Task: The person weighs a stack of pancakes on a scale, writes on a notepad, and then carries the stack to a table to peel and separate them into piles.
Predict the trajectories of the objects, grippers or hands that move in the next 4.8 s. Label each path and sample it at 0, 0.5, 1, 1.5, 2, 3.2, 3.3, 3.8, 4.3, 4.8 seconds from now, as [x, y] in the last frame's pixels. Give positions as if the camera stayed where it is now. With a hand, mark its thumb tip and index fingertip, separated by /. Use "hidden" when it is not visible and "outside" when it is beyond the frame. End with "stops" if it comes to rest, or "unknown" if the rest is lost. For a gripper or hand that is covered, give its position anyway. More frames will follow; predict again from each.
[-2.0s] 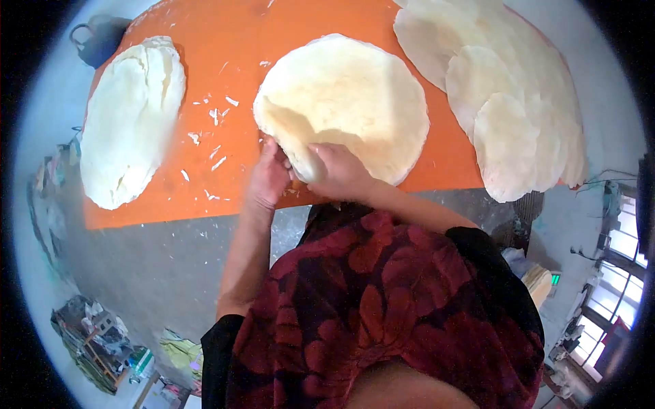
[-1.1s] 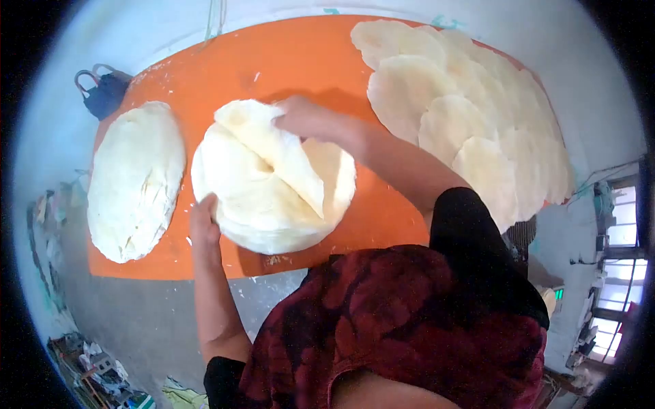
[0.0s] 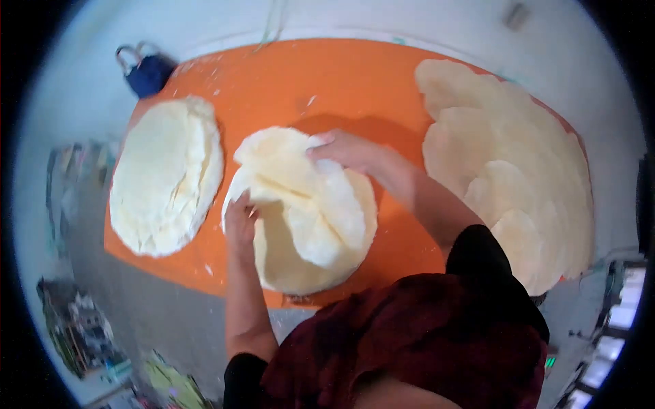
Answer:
thin round pancake: [307, 184] [387, 87] [390, 89] [387, 75] stops
thin round pancake: [281, 210] [262, 190] [274, 181] [411, 105] [412, 124] stops
thin round pancake: hidden hidden hidden hidden hidden [302, 210] [303, 210] [280, 210] [440, 223] [479, 175]
thin round pancake: hidden hidden hidden hidden hidden hidden hidden [272, 261] [291, 236] [293, 229]
left hand: [244, 193]/[246, 191] [230, 205]/[229, 203] [244, 117]/[244, 117] [453, 162]/[451, 154] [319, 236]/[312, 224] [246, 253]/[248, 241] [248, 255]/[250, 242] [246, 245]/[249, 240] [243, 255]/[251, 251] [242, 250]/[251, 246]
right hand: [310, 153]/[303, 152] [449, 54]/[447, 53] [445, 104]/[448, 102] [504, 158]/[501, 154] [420, 176]/[426, 160] [258, 260]/[262, 241] [256, 253]/[261, 236] [283, 220]/[286, 216] [502, 223]/[499, 220] [548, 209]/[546, 207]

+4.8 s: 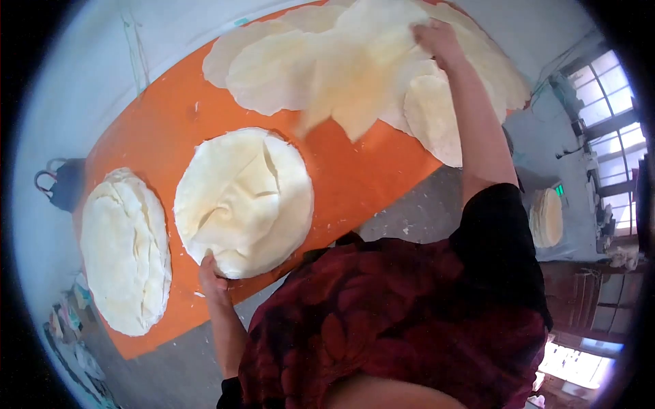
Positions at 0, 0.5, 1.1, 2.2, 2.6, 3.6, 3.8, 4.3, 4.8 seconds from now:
thin round pancake: [358, 66] [411, 131] [403, 118] [403, 140] stops
thin round pancake: [237, 204] [237, 206] [240, 206] [246, 228] [236, 187] [335, 114] [328, 116] stops
thin round pancake: hidden hidden hidden hidden hidden [245, 217] [245, 217] [234, 222] [231, 226]
left hand: [209, 251]/[216, 245] [212, 256]/[217, 246] [211, 253]/[215, 247] [208, 270]/[198, 260] [159, 241]/[165, 234] [217, 271]/[210, 277] [210, 274]/[210, 269] [199, 262]/[200, 254] [205, 265]/[202, 255]
right hand: [412, 33]/[412, 34] [435, 165]/[435, 162] [393, 138]/[395, 139] [258, 202]/[261, 204] [309, 68]/[302, 74] [385, 128]/[383, 131] [358, 142]/[356, 143] [231, 274]/[219, 244] [229, 264]/[225, 254]

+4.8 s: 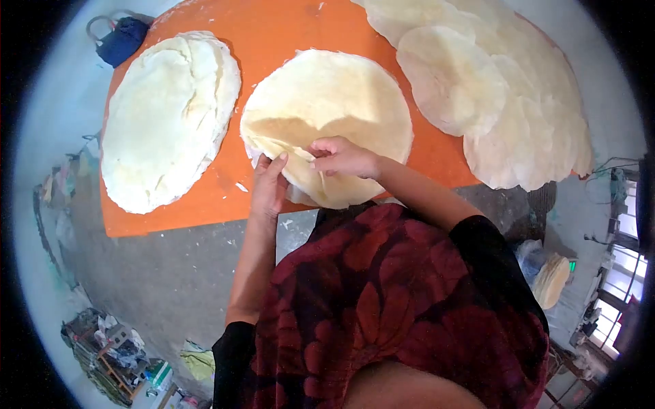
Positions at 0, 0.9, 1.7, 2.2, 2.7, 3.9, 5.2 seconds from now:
thin round pancake: [327, 128] outside outside stops
thin round pancake: hidden [324, 129] [324, 129] [324, 124] [322, 129] outside [352, 20]
left hand: [285, 155]/[282, 143] [272, 166]/[274, 163] [270, 164]/[272, 160] [268, 161]/[273, 146] [284, 168]/[279, 151] [269, 167]/[278, 162] [274, 165]/[279, 162]
right hand: [314, 165]/[307, 154] outside [380, 11]/[378, 10] [294, 180]/[284, 139] [297, 168]/[293, 155] outside [308, 144]/[309, 141]

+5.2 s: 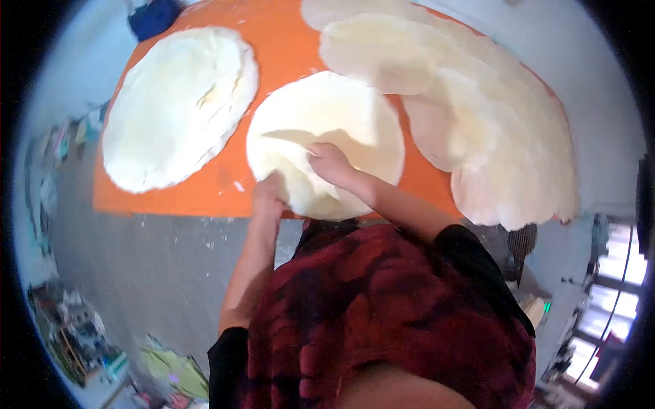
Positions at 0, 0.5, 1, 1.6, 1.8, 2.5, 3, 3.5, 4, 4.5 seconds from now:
thin round pancake: [325, 145] [439, 59] [435, 120] [408, 126] stops
thin round pancake: hidden [311, 158] [311, 158] [303, 161] [302, 161] [293, 167] [415, 116] [451, 179] [517, 143] [459, 177]
thin round pancake: hidden hidden hidden hidden hidden hidden [411, 73] [421, 111] stops
left hand: [276, 170]/[280, 168] [247, 185]/[252, 182] [250, 201]/[249, 197] [240, 185]/[250, 189] [251, 182]/[253, 179] [260, 190]/[262, 185] [237, 197]/[240, 194] [243, 203]/[250, 197] [263, 218]/[269, 215] [265, 218]/[266, 206]
right hand: [313, 155]/[313, 154] [507, 35]/[495, 28] [446, 164]/[453, 159] [268, 207]/[273, 178] [269, 202]/[273, 179] [297, 160]/[301, 161] [497, 97]/[494, 99] [490, 198]/[488, 200] [555, 162]/[550, 162] [477, 221]/[477, 218]

